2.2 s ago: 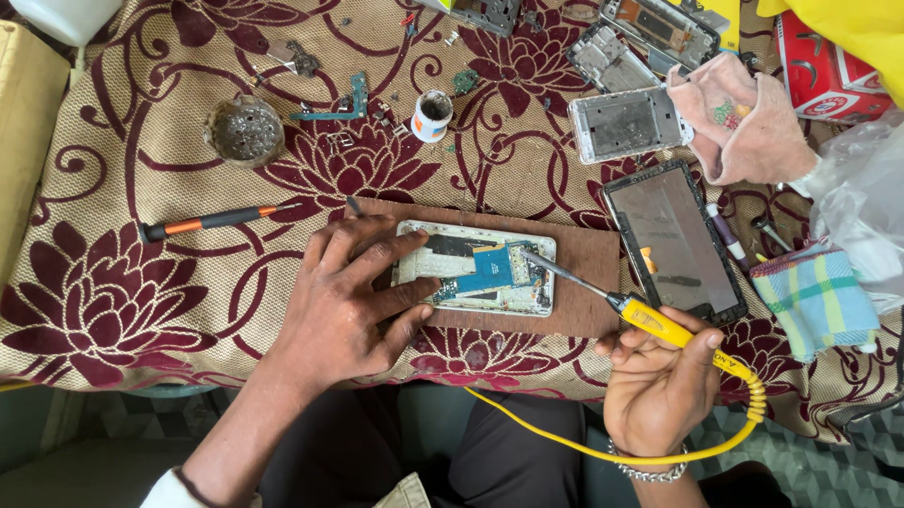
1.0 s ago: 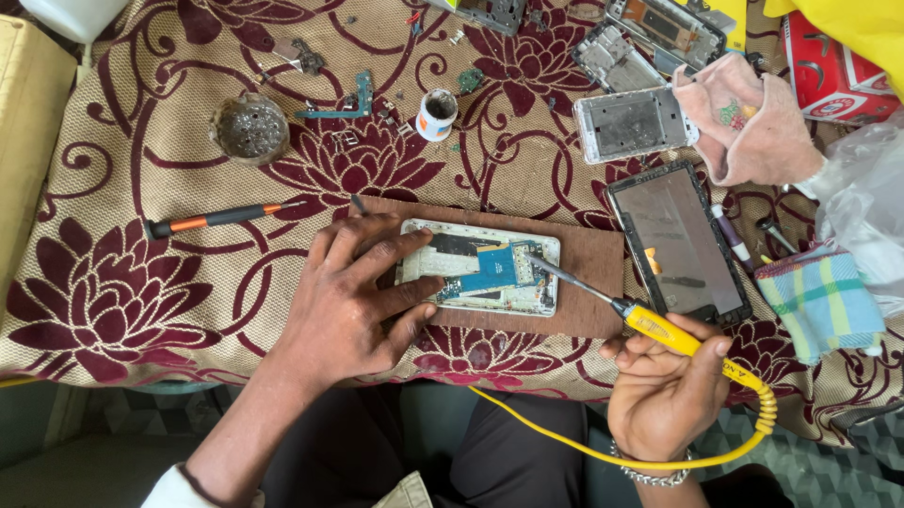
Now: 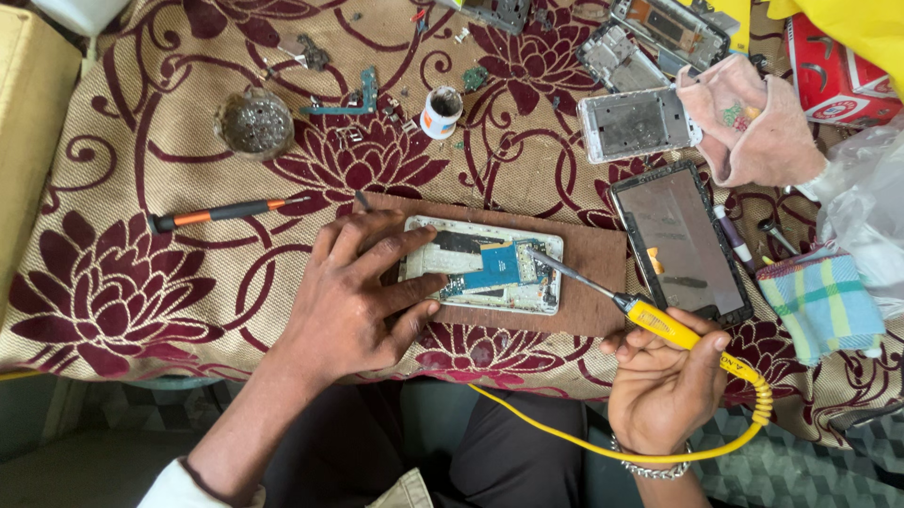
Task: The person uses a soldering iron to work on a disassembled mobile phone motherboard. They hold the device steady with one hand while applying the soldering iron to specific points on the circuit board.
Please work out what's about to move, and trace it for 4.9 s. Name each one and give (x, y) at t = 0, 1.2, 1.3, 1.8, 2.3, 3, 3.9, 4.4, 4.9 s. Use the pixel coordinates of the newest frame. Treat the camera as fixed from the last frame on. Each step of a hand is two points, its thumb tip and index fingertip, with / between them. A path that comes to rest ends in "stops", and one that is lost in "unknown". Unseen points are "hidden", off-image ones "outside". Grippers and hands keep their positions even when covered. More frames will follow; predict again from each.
yellow soldering iron: (657, 322) (661, 325) (661, 325) (659, 323) (658, 324) (682, 336) stops
left hand: (432, 306)/(438, 283) (430, 307)/(433, 286) (429, 308)/(435, 284) (428, 308)/(433, 284) (429, 308)/(434, 287) (420, 306)/(431, 284) (397, 293)/(425, 253) (413, 304)/(451, 268) (408, 301)/(447, 266)
right hand: (730, 346)/(674, 319) (735, 349)/(677, 322) (736, 348)/(676, 327) (735, 348)/(675, 319) (734, 346)/(674, 319) (766, 357)/(697, 335) (758, 348)/(694, 332) (764, 353)/(699, 331) (761, 363)/(694, 334)

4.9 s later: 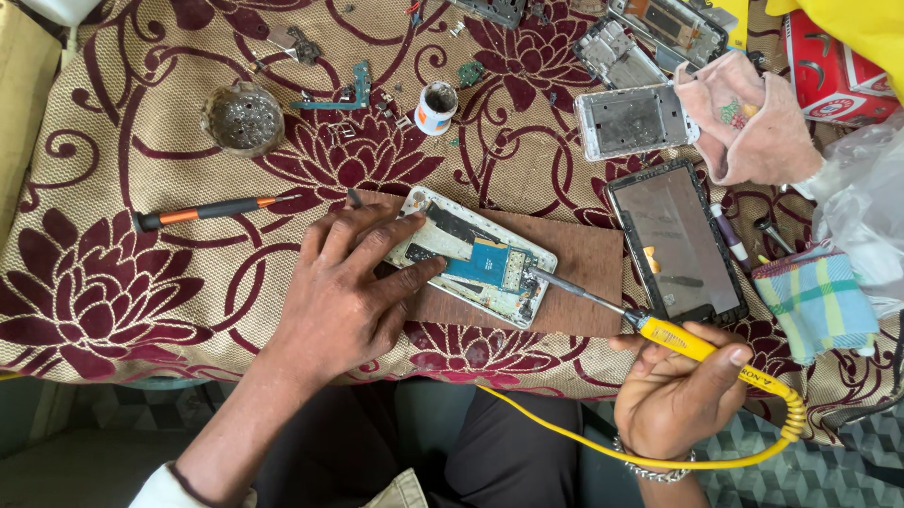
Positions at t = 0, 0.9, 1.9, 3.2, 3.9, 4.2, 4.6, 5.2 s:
yellow soldering iron: (671, 336) (672, 321) (657, 325) (658, 323) (661, 312) (657, 312) (658, 314) (664, 318)
opened white phone chassis: (472, 258) (471, 261) (452, 281) stops
blue phone motherboard: (479, 265) (476, 269) (461, 281) (467, 276) stops
left hand: (403, 301)/(442, 266) (398, 308)/(436, 273) (445, 349)/(422, 290) (443, 342)/(444, 297) stops
right hand: (752, 360)/(686, 332) (747, 337)/(686, 316) (733, 340)/(672, 322) (718, 330)/(669, 320) (726, 326)/(676, 305) (719, 325)/(669, 305) (722, 327)/(671, 305) (735, 329)/(675, 313)

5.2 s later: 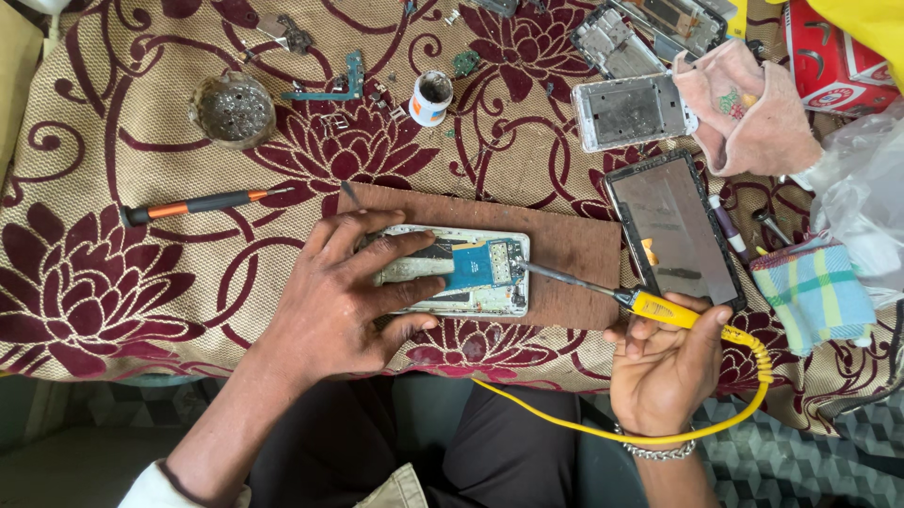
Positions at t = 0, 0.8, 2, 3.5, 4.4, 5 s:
left hand: (433, 331)/(439, 289) (430, 329)/(446, 279) (439, 327)/(458, 277) (435, 333)/(438, 294) stops

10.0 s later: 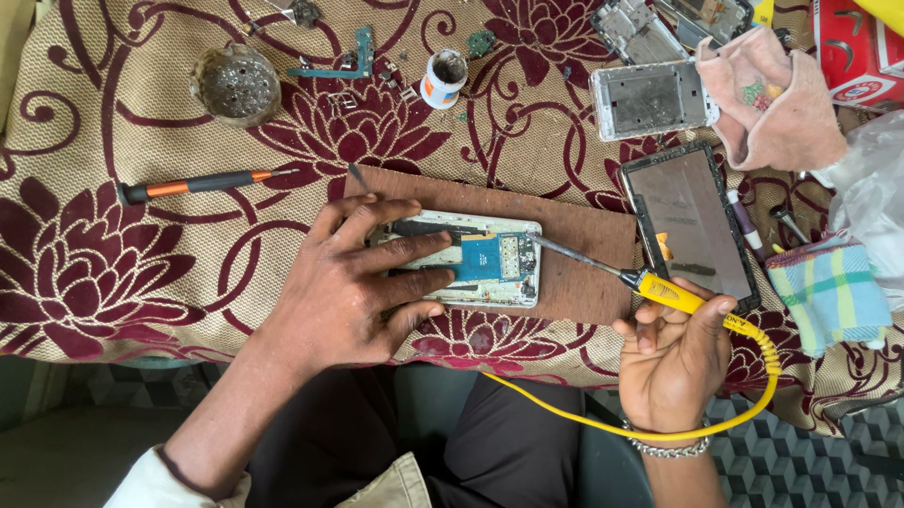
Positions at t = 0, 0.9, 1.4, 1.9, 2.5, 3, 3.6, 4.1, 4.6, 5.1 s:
right hand: (736, 307)/(675, 287) (741, 310)/(679, 293) (743, 312)/(682, 286) (744, 309)/(679, 293) (745, 312)/(682, 285) stops

